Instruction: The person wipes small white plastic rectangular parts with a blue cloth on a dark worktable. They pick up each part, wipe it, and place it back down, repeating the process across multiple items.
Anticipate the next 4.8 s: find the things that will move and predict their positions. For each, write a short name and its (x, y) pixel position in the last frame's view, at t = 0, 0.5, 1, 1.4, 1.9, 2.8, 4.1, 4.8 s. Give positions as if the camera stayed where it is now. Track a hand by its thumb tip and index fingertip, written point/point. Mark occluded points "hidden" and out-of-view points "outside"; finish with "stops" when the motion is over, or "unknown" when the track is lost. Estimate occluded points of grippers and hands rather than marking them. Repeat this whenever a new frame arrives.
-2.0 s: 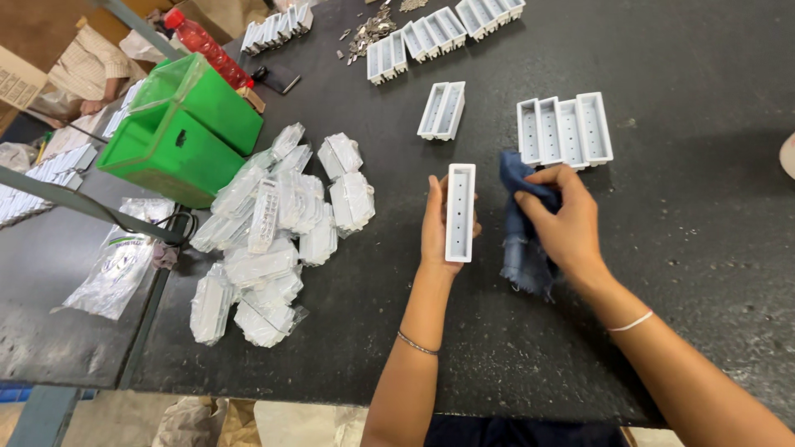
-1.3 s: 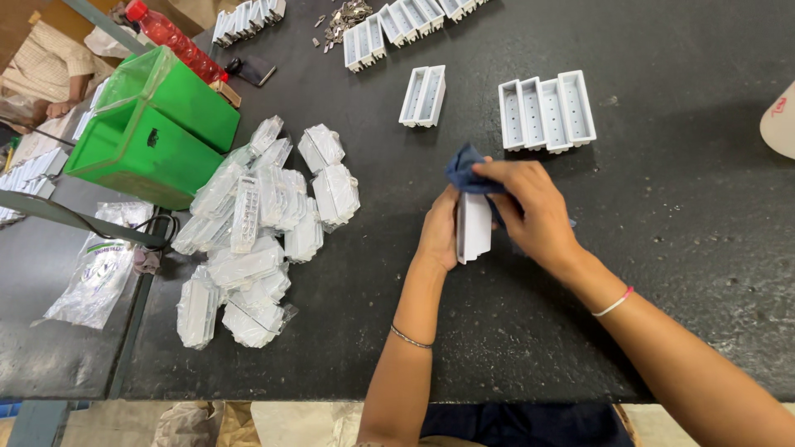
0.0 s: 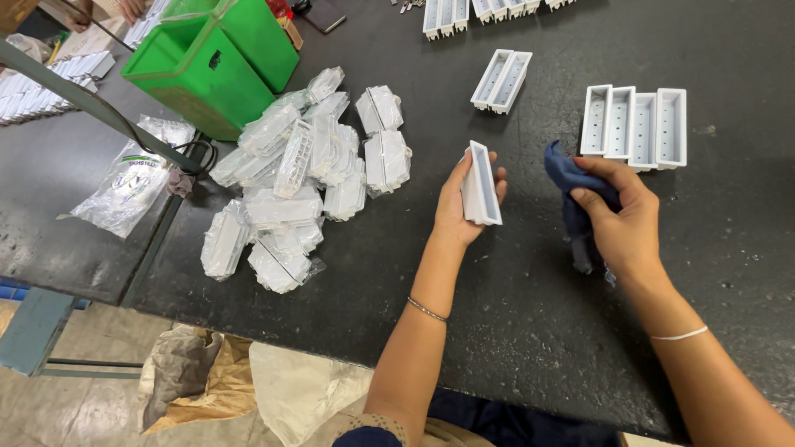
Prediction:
blue cloth: (576, 199) (555, 179) (478, 264) (516, 208) (635, 163) (695, 151) (628, 167) (609, 162)
white rectangular plastic part: (481, 184) (528, 219) (472, 180) (462, 169) (504, 160) (539, 71) stops
white rectangular plastic part: (595, 119) (595, 119) (595, 119) (595, 119) (595, 119) (595, 119) (510, 173) (532, 175)
left hand: (466, 151)/(490, 154) (519, 170)/(542, 182) (449, 145)/(485, 139) (445, 151)/(447, 133) (501, 175)/(492, 165) (561, 101)/(550, 75) (505, 140)/(504, 134) (523, 128)/(555, 140)
right hand: (573, 191)/(578, 164) (569, 196)/(569, 167) (509, 261)/(482, 251) (546, 219)/(530, 198) (637, 158)/(650, 134) (706, 139)/(730, 114) (634, 164)/(640, 141) (613, 156)/(622, 129)

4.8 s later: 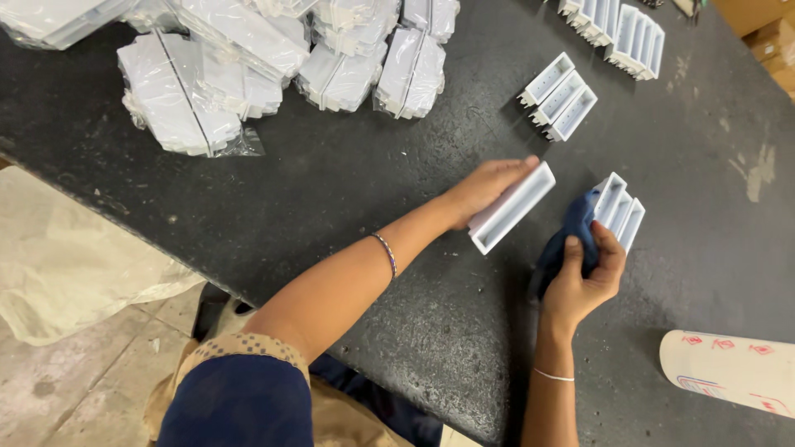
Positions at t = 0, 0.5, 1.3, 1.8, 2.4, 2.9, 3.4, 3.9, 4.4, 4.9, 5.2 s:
blue cloth: (569, 238) (471, 228) (508, 209) (483, 240) (484, 233) (530, 225) (534, 224) (454, 226) (502, 233) stops
white rectangular plastic part: (512, 207) (514, 197) (499, 200) (497, 168) (488, 161) (487, 171) (481, 202) (476, 189) (460, 176) (493, 175) (494, 173)
left hand: (530, 159)/(539, 187) (533, 165)/(533, 183) (525, 148)/(531, 167) (501, 118)/(506, 142) (483, 110)/(484, 134) (488, 113)/(501, 138) (502, 161)/(531, 174) (491, 148)/(521, 157) (464, 125)/(486, 131) (474, 129)/(486, 112) (486, 142)/(490, 135)
right hand: (575, 236)/(598, 223) (494, 243)/(493, 223) (517, 222)/(523, 208) (489, 235)/(503, 224) (493, 226)/(508, 216) (538, 214)/(555, 205) (539, 224)/(561, 211) (470, 243)/(475, 219) (515, 222)/(520, 207) (526, 222)/(526, 210) (527, 221)/(527, 210)

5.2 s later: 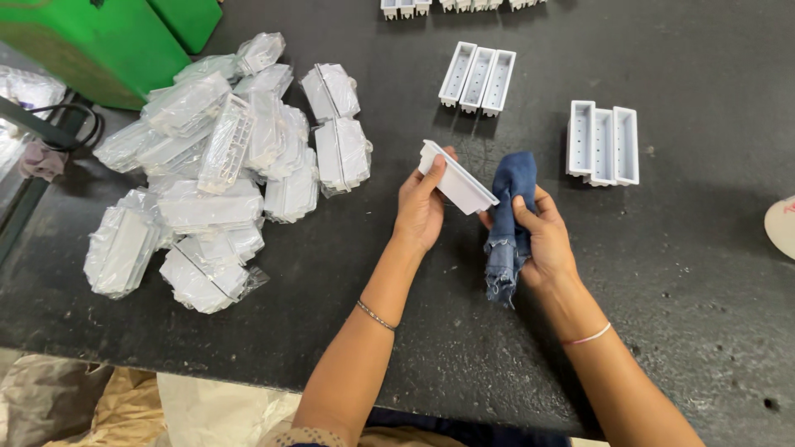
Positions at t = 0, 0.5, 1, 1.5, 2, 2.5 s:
blue cloth: (509, 221) (525, 192) (439, 232) (516, 193) (590, 166) (633, 154)
white rectangular plastic part: (457, 178) (469, 201) (437, 175) (439, 162) (459, 164) (534, 99)
left hand: (437, 158)/(445, 147) (452, 164)/(480, 175) (414, 147)/(449, 158) (449, 164)/(443, 134) (448, 184)/(438, 164) (517, 131)/(533, 94)
right hand: (518, 196)/(515, 186) (530, 189)/(541, 167) (464, 242)/(447, 222) (519, 189)/(524, 166) (598, 160)/(613, 145) (647, 148)/(664, 135)

